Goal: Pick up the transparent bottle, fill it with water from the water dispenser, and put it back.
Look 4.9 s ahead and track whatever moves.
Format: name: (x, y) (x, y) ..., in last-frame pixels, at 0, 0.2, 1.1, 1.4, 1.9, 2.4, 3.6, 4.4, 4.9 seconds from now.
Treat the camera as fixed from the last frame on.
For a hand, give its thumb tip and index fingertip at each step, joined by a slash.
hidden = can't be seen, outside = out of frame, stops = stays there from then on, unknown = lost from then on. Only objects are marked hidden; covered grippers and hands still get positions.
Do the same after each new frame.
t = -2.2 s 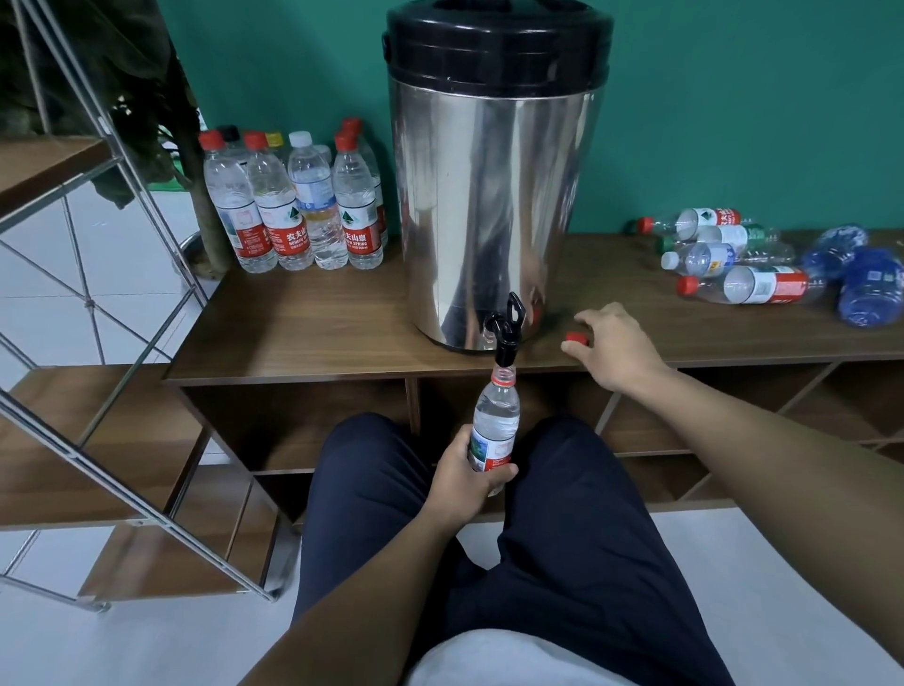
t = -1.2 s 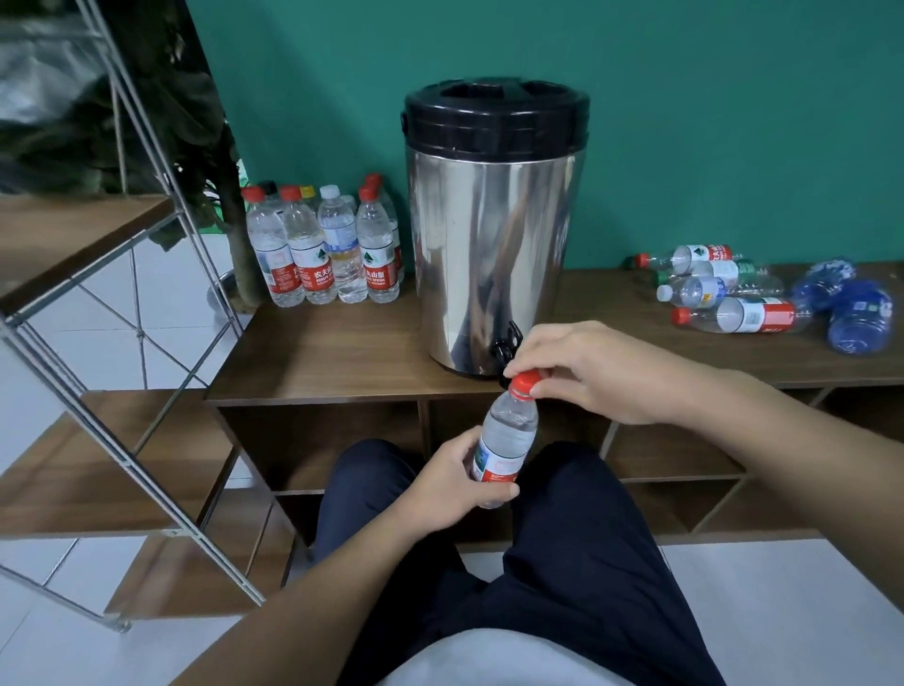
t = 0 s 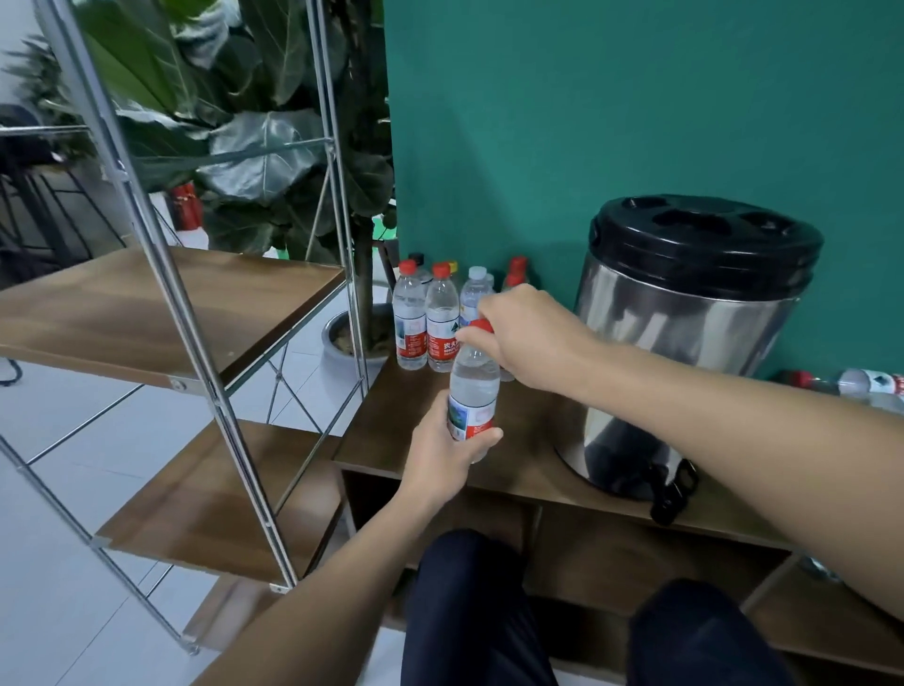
red bottle cap: (480, 327) (470, 329) (461, 332) stops
clear bottle with red and white green-logo label: outside outside outside outside outside outside (799, 512) (738, 549) (717, 570)
red bottle cap: (869, 462) (869, 462) (869, 462) (869, 462) (869, 462) (874, 469) outside (848, 494) (790, 481)
left hand: (502, 426)/(471, 388) (491, 419)/(463, 387) (558, 434)/(570, 443) (796, 450)/(810, 435) (900, 481)/(863, 437) (903, 474)/(891, 466) (874, 567)/(835, 508) (793, 613)/(775, 559) (764, 628)/(742, 566)
right hand: (458, 332)/(501, 341) (455, 337)/(481, 346) (592, 413)/(583, 430) (828, 461)/(817, 442) outside outside (890, 445)/outside (841, 497)/(856, 512) (789, 494)/(767, 482)

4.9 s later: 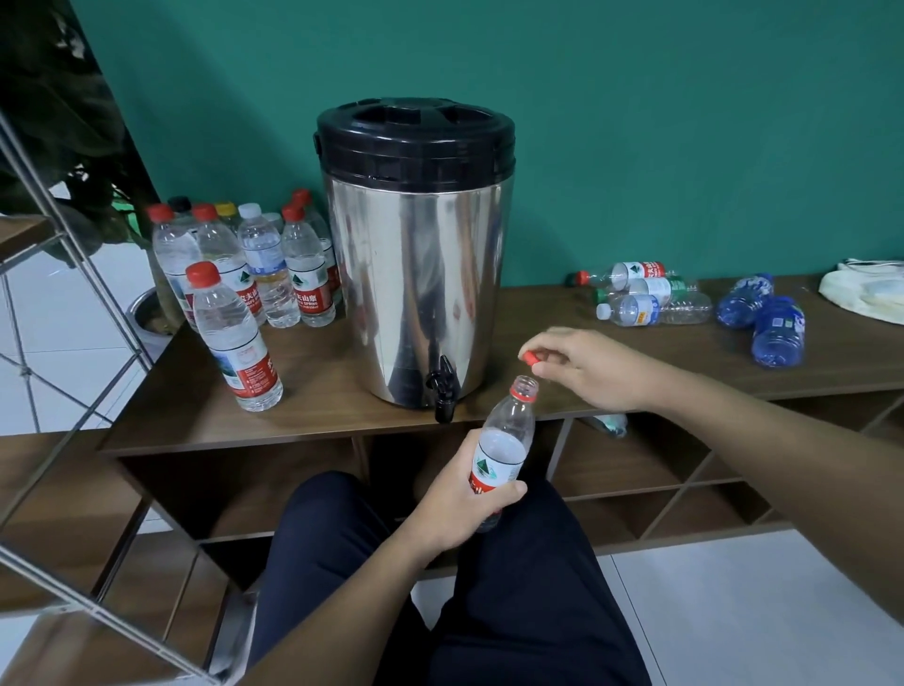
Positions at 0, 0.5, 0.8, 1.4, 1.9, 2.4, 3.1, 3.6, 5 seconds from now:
clear bottle with red and white green-logo label: (501, 450) (475, 472) (455, 485) (441, 484) stops
red bottle cap: (531, 358) (518, 387) hidden hidden hidden hidden (519, 390) stops
black dispenser tap lever: (446, 376) (446, 376) (446, 376) (458, 380) (463, 385) (465, 387) (472, 382) stops
left hand: (524, 484)/(510, 440) (493, 509)/(476, 461) (476, 522)/(455, 480) (461, 537)/(440, 480) (454, 537)/(438, 486) (459, 533)/(442, 484) (456, 538)/(438, 492) (453, 535)/(443, 486) (456, 532)/(443, 487)
right hand: (535, 370)/(523, 364) (515, 393)/(523, 372) (479, 348)/(481, 378) (471, 359)/(451, 375) (485, 386)/(457, 383) (480, 374)/(464, 394) (436, 507)/(437, 482) (437, 520)/(442, 485) (438, 524)/(441, 488)

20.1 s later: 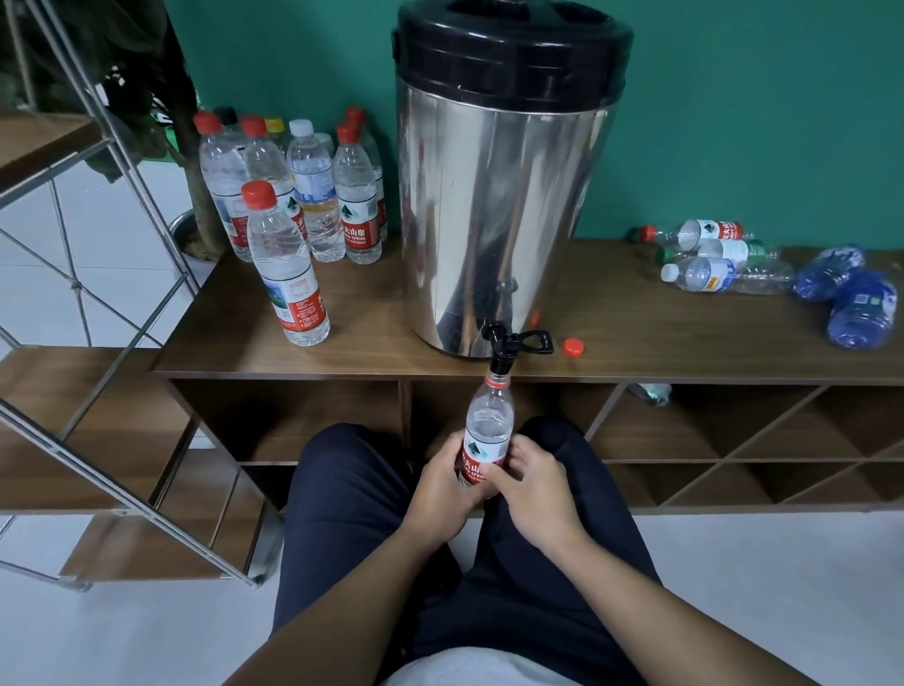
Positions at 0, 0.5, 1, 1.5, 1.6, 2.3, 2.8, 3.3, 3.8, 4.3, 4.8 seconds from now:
black dispenser tap lever: (534, 341) (534, 341) (534, 341) (534, 341) (534, 341) (534, 341) (534, 341) (525, 339) (519, 335) (518, 335) (514, 321)
right hand: (486, 469)/(487, 447) (485, 466)/(487, 444) (488, 467)/(492, 443) (488, 464)/(489, 445) (487, 463)/(489, 443) (488, 465)/(488, 445) (493, 461)/(492, 439) (530, 328)/(517, 333) (517, 327)/(515, 343) (517, 328)/(512, 344) (498, 316)/(500, 337)

